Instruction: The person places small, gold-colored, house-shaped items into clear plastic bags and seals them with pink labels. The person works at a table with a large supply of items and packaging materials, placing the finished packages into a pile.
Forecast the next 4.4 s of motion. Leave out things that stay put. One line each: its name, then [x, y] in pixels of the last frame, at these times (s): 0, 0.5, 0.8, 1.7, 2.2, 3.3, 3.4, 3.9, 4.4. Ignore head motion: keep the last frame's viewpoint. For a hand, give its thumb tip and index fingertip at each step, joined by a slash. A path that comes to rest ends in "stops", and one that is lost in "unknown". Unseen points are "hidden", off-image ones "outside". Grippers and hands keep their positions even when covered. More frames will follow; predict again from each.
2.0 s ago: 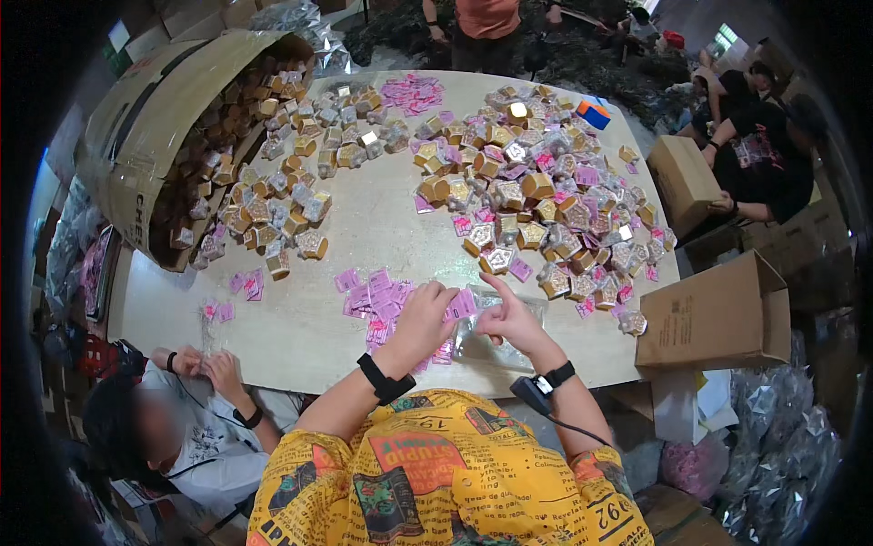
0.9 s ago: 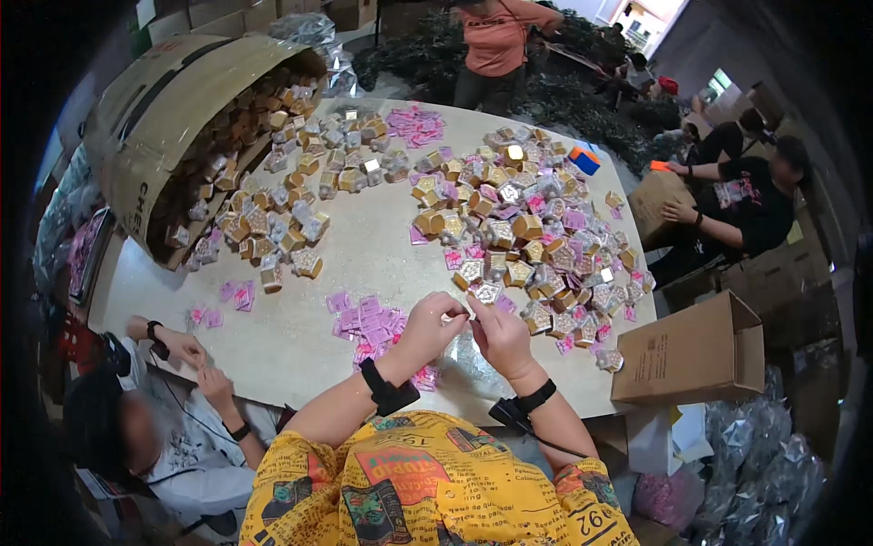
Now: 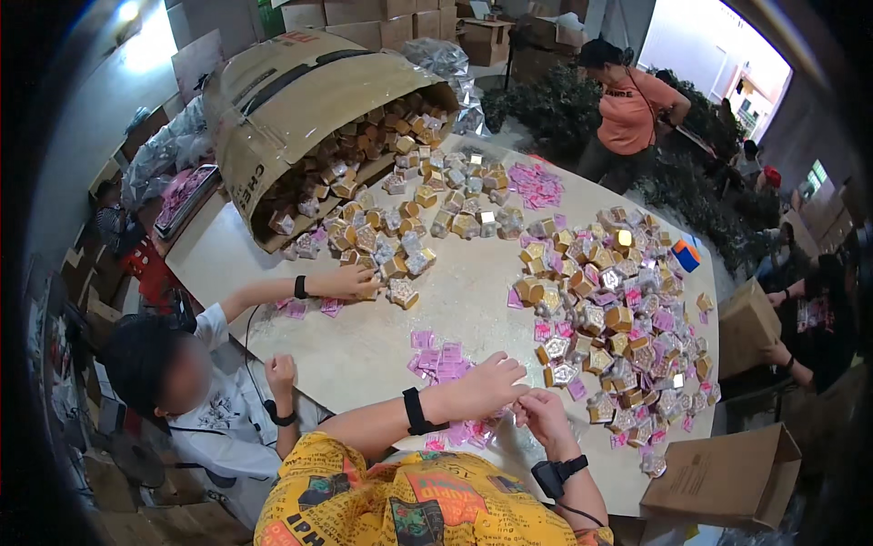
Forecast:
gold house-shaped ornament: [402, 292] [402, 292] [402, 292] [480, 316] [485, 326] [489, 341] [497, 348] [592, 346] hidden
left hand: [515, 398]/[522, 390] [503, 377]/[498, 376] [483, 367]/[480, 365] [464, 302]/[477, 309] [468, 312]/[488, 326] [474, 322]/[486, 332] [482, 328]/[493, 337] [480, 351]/[477, 357] [460, 376]/[463, 370]
right hand: [522, 397]/[520, 401] [514, 377]/[511, 375] [503, 377]/[503, 377] [510, 344]/[512, 340] [509, 350]/[511, 348] [507, 367]/[507, 371] [507, 367]/[509, 372] [605, 343]/[601, 344] [526, 435]/[530, 429]

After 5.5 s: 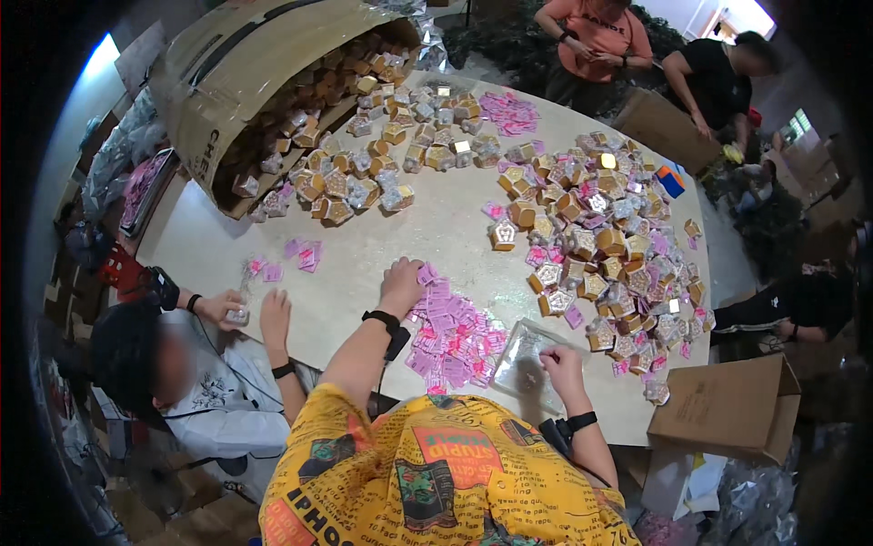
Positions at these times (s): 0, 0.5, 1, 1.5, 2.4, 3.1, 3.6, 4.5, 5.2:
gold house-shaped ornament: [397, 199] [397, 199] [397, 199] [397, 199] [396, 189] [460, 221] [482, 246] [486, 261] [497, 284]
pink label: [424, 274] [504, 309] [511, 325] [507, 339] [497, 294] hidden hidden hidden hidden
left hand: [419, 282]/[419, 267] [488, 322]/[511, 296] [509, 315]/[508, 311] [507, 322]/[512, 315] [433, 209]/[431, 203] [448, 223]/[455, 229] [466, 234]/[473, 239] [476, 244]/[486, 246] [484, 273]/[490, 276]
right hand: [543, 358]/[543, 354] [531, 311]/[531, 309] [522, 312]/[518, 306] [519, 317]/[517, 320] [500, 308]/[501, 301] [507, 264]/[506, 260] [508, 270]/[508, 264] [514, 279]/[513, 276] [504, 305]/[512, 311]

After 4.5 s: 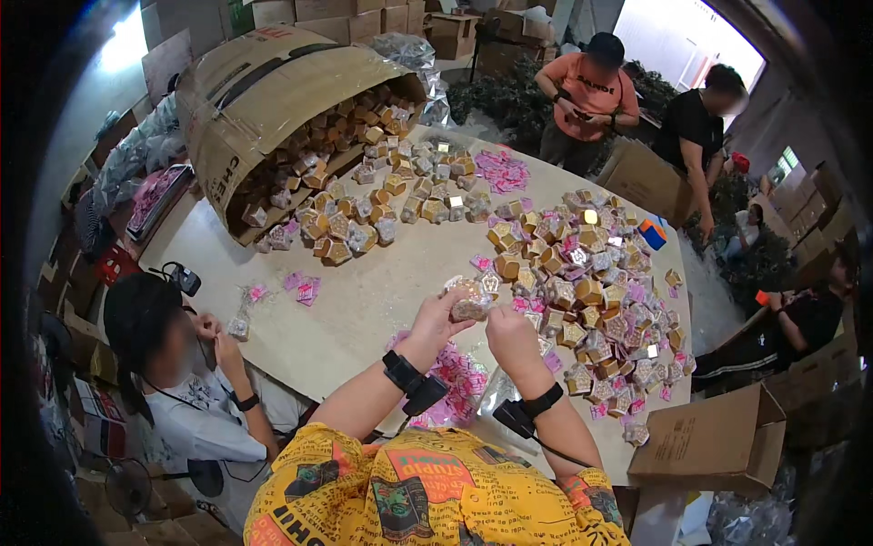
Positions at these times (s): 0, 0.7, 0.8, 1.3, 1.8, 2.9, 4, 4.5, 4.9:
gold house-shaped ornament: [468, 300] [482, 323] [489, 328] hidden hidden hidden hidden hidden hidden
pink label: hidden hidden hidden hidden hidden [480, 386] [497, 387] [500, 373] [500, 365]
left hand: [461, 289]/[470, 292] [468, 317]/[473, 321] [472, 324]/[472, 329] [403, 334]/[400, 319] [408, 343]/[404, 331] [488, 381]/[496, 377] [497, 385]/[513, 374] [513, 355]/[515, 360] [511, 359]/[511, 359]
right hand: [494, 322]/[493, 319] [485, 347]/[492, 353] [493, 345]/[500, 351] [523, 398]/[530, 391] [510, 411]/[511, 408] [536, 397]/[537, 395] [529, 376]/[535, 370] [526, 371]/[535, 363] [520, 360]/[520, 359]

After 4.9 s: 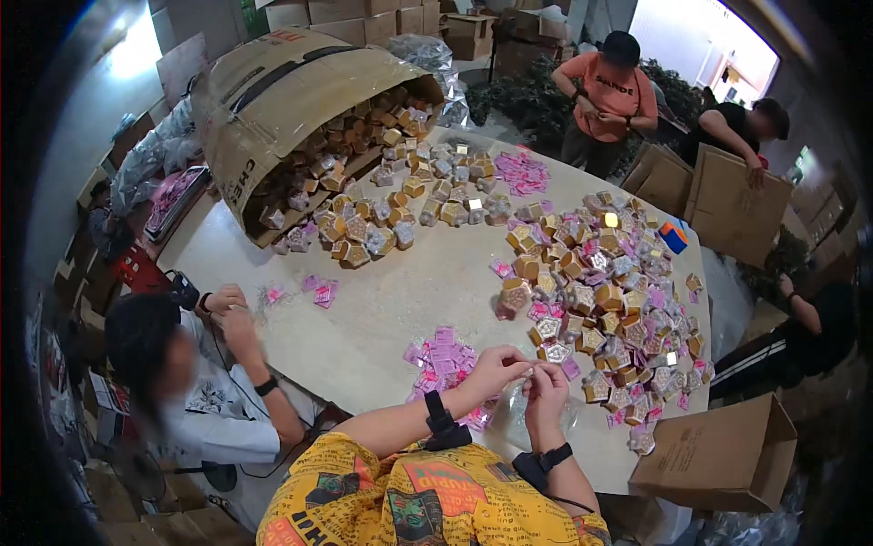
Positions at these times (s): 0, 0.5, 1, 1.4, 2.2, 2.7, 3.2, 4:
gold house-shaped ornament: [476, 209] [476, 209] [476, 209] [476, 209] [476, 209] [476, 209] [477, 218] [479, 258]
pink label: [517, 373] [517, 363] [517, 353] [525, 319] [535, 318] [541, 317] [536, 334] [525, 365]
left hand: [528, 366]/[528, 367] [516, 377]/[511, 368] [510, 346]/[516, 332] [514, 328]/[512, 321] [512, 318]/[509, 321] [508, 233]/[513, 222] [464, 239]/[471, 218] [480, 270]/[480, 256]
right hand: [537, 368]/[537, 367] [524, 367]/[522, 366] [521, 343]/[518, 346] [523, 328]/[522, 331] [520, 318]/[522, 313] [543, 326]/[543, 318] [524, 347]/[523, 341] [541, 354]/[541, 352]

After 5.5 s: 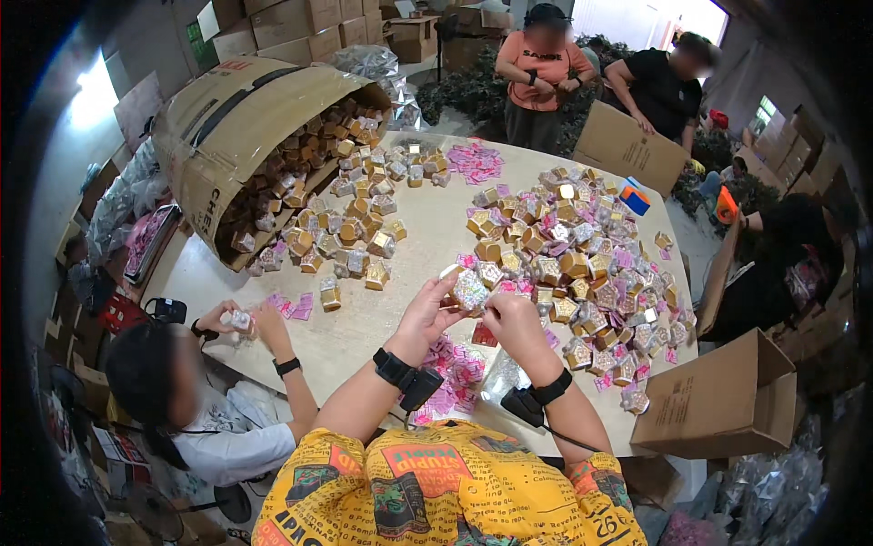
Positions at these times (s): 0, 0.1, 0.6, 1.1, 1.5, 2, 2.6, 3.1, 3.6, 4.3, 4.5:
gold house-shaped ornament: [467, 288] [467, 289] [470, 293] [471, 293] [480, 310] [572, 266] hidden hidden hidden hidden hidden
pink label: [484, 333] [484, 330] [484, 335] [484, 341] [484, 345] [590, 265] hidden hidden hidden hidden hidden
pink label: hidden hidden hidden hidden hidden hidden hidden hidden [468, 328] [497, 345] [499, 345]
left hand: [452, 276]/[455, 275] [452, 277]/[454, 276] [457, 279]/[454, 277] [458, 279]/[459, 281] [462, 297]/[466, 298] [426, 318]/[416, 308] [432, 334]/[423, 322] [419, 317]/[416, 306] [459, 327]/[471, 314] [492, 348]/[496, 333] [494, 349]/[499, 331]
right hand: [487, 310]/[494, 311] [486, 311]/[493, 313] [487, 313]/[493, 314] [486, 316]/[488, 314] [486, 329]/[490, 335] [588, 279]/[592, 274] [518, 400]/[518, 397] [516, 398]/[517, 397] [529, 383]/[530, 385] [533, 384]/[534, 380] [535, 381]/[533, 377]

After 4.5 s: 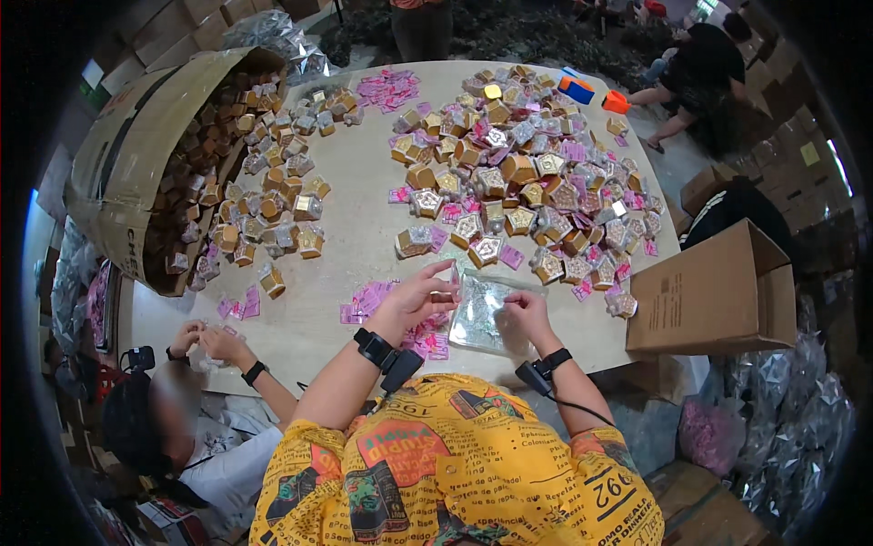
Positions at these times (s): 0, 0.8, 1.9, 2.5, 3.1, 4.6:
pink label: [454, 280] [458, 281] [463, 283] [460, 280] [456, 301] hidden
left hand: [449, 287]/[451, 263] [455, 287]/[457, 264] [460, 284]/[462, 268] [461, 279]/[458, 267] [452, 296]/[452, 288] [325, 249]/[314, 239]
right hand: [507, 305]/[504, 301] [512, 298]/[514, 300] [507, 293]/[510, 293] [483, 273]/[479, 272] [469, 280]/[466, 278] [453, 287]/[454, 284]

